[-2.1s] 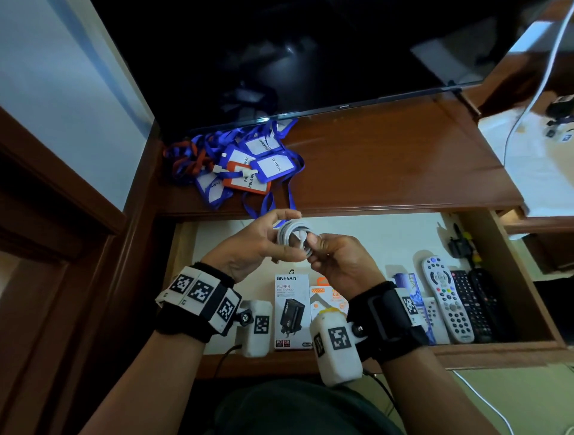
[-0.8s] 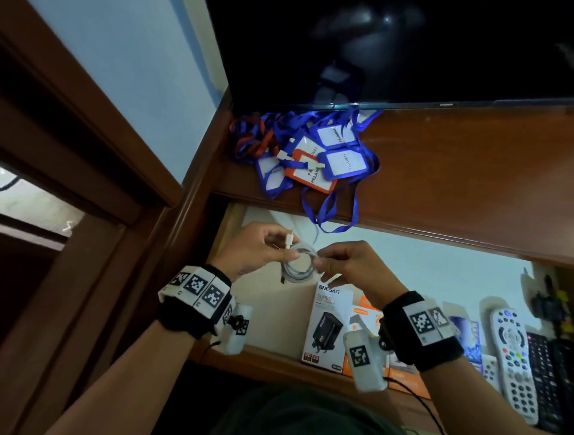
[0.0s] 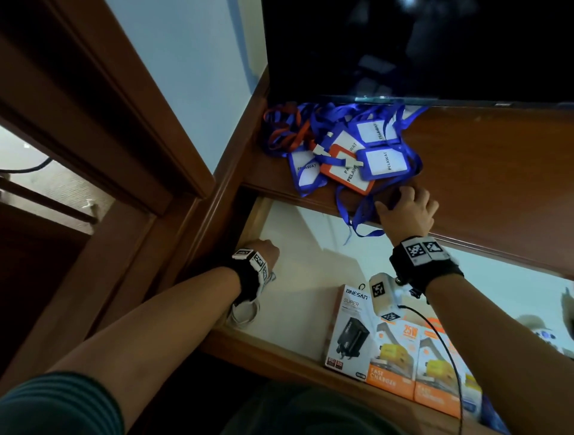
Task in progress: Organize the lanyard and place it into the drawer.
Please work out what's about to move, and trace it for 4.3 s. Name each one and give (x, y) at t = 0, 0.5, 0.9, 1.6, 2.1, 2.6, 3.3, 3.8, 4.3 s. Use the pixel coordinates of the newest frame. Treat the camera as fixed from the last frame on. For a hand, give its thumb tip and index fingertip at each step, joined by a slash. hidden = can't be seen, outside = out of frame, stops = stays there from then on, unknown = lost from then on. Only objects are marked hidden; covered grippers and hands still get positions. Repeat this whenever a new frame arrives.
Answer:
coiled white data cable: (268, 277) (264, 286) (262, 285) (259, 284) (259, 284) (259, 284) (259, 284) (259, 284) hidden
blue badge holder with lanyard: (386, 162) (386, 162) (386, 162) (377, 155) (473, 49) outside (479, 262) (471, 289) (408, 256)
left hand: (268, 268)/(265, 260) (263, 272)/(262, 268) (288, 264)/(293, 254) (326, 189)/(329, 180) (416, 94)/(393, 28) (394, 79)/(387, 88) (490, 229)/(475, 242) (501, 267)/(514, 247) (425, 228)/(454, 211)
right hand: (378, 203)/(403, 192) (386, 208)/(396, 199) (392, 200)/(396, 203) (387, 146)/(380, 137) (488, 15)/outside outside (501, 253)/(502, 235) (572, 245)/(569, 232) (459, 214)/(439, 219)

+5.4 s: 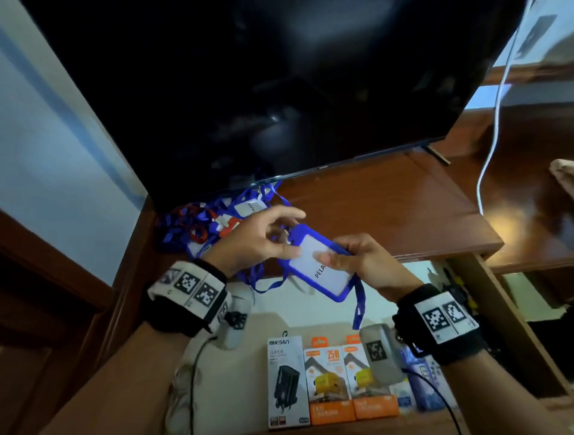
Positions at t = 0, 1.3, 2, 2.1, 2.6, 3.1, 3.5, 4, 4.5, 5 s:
blue badge holder with lanyard: (320, 264) (281, 220) (292, 277) (313, 296) (312, 291) (262, 211) (262, 226) (291, 298) (273, 240) (255, 311)
left hand: (301, 251)/(305, 217) (268, 239)/(270, 239) (282, 280)/(269, 279) (291, 296)/(285, 293) (290, 294)/(296, 279) (249, 229)/(251, 223) (246, 231)/(237, 236) (267, 294)/(265, 288) (253, 256)/(257, 248) (235, 314)/(235, 310)
right hand: (317, 255)/(330, 270) (324, 276)/(331, 276) (296, 274)/(316, 280) (298, 265)/(314, 271) (298, 291)/(290, 294) (282, 259)/(289, 279) (275, 245)/(278, 264) (280, 263)/(290, 272) (263, 268)/(262, 264) (290, 271)/(291, 280)

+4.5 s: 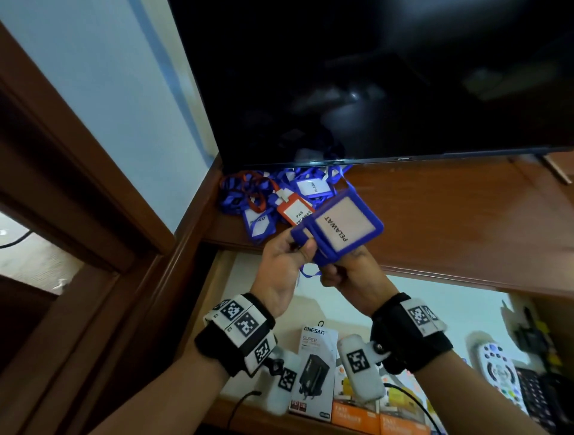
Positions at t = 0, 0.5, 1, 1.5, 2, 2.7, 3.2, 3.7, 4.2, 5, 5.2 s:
blue badge holder with lanyard: (339, 228) (300, 295) (268, 371) (276, 383) (277, 374) stops
red badge holder with lanyard: (296, 210) (296, 210) (296, 217) (288, 211) (298, 203) (378, 233) (513, 243) (530, 230) (469, 279) (395, 267) (387, 310)
left hand: (315, 240)/(319, 232) (280, 292)/(281, 288) (272, 349)/(267, 347) (280, 353)/(283, 345) (291, 331)/(294, 312) (325, 229)/(324, 223) (293, 195)/(294, 190) (477, 200)/(473, 222) (444, 246)/(451, 217) (374, 242)/(371, 195) (361, 288)/(378, 259)
right hand: (322, 255)/(321, 250) (345, 264)/(345, 274) (310, 233)/(317, 221) (295, 234)/(312, 205) (301, 223)/(319, 215) (379, 265)/(380, 230) (496, 268)/(489, 237) (484, 231)/(480, 218) (491, 205)/(472, 195) (385, 249)/(371, 256) (370, 278)/(365, 290)

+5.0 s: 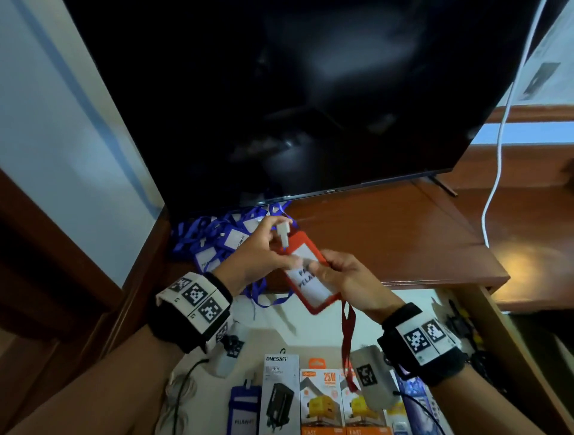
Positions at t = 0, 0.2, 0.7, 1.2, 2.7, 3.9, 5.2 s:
red badge holder with lanyard: (308, 272) (303, 304) (285, 269) (258, 243) (276, 329) (340, 306) (200, 422)
left hand: (301, 259)/(293, 221) (296, 299)/(307, 273) (275, 268)/(276, 263) (253, 243)/(246, 248) (273, 319)/(267, 315) (310, 306)/(311, 288) (211, 393)/(212, 391)
right hand: (308, 262)/(299, 270) (302, 289)/(298, 300) (309, 291)/(312, 298) (289, 311)/(307, 316) (271, 307)/(287, 317) (328, 286)/(310, 291) (245, 250)/(254, 248)

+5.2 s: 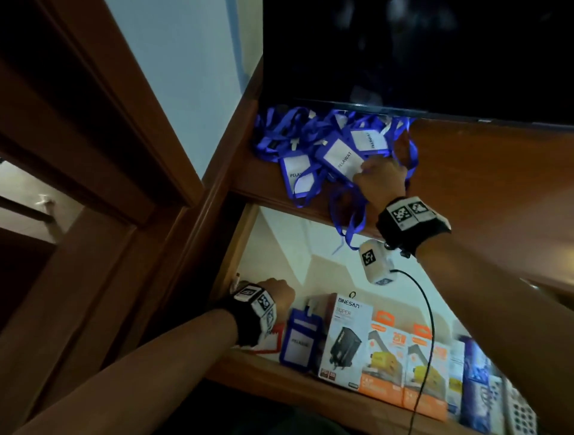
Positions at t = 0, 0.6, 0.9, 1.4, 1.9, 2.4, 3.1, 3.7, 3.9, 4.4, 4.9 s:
red badge holder with lanyard: (269, 342) (276, 342) (276, 344) (288, 345) stops
blue badge holder with lanyard: (343, 159) (343, 156) (351, 157) (426, 210) (446, 288) (425, 304) (356, 258) (434, 321) (424, 311) (424, 275) (425, 296)
left hand: (276, 312)/(275, 309) (288, 307)/(289, 301) (282, 300)/(283, 296) (308, 295)/(303, 275) (444, 270)/(441, 250) (427, 280)/(443, 259) (354, 238)/(364, 215) (435, 299)/(455, 281) (421, 287)/(437, 267) (404, 257)/(385, 230) (408, 291)/(394, 258)
right hand: (354, 176)/(359, 175) (341, 161)/(360, 137) (352, 160)/(362, 158) (424, 208)/(424, 195) (451, 277)/(443, 272) (479, 232)/(437, 224) outside (479, 261)/(440, 271) (466, 267)/(457, 297) (438, 279)/(438, 287) (434, 294)/(436, 300)

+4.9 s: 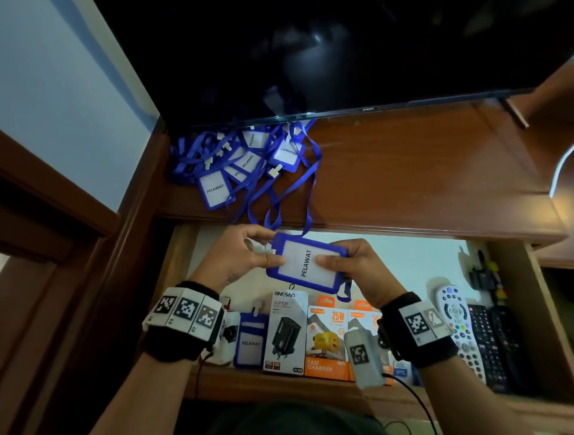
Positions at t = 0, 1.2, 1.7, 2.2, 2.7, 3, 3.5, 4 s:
blue badge holder with lanyard: (307, 263) (265, 206) (308, 278) (314, 281) (268, 212) (289, 229) (306, 280) (276, 228)
left hand: (291, 262)/(279, 237) (253, 225)/(254, 221) (282, 275)/(283, 273) (286, 280)/(295, 267) (253, 232)/(257, 223) (268, 241)/(263, 246) (272, 272)/(267, 267) (250, 241)/(258, 226)
right hand: (318, 260)/(317, 264) (309, 261)/(312, 272) (305, 235)/(310, 254) (310, 257)/(322, 273) (295, 255)/(304, 283) (292, 255)/(297, 280) (299, 247)/(315, 264) (268, 253)/(271, 266)

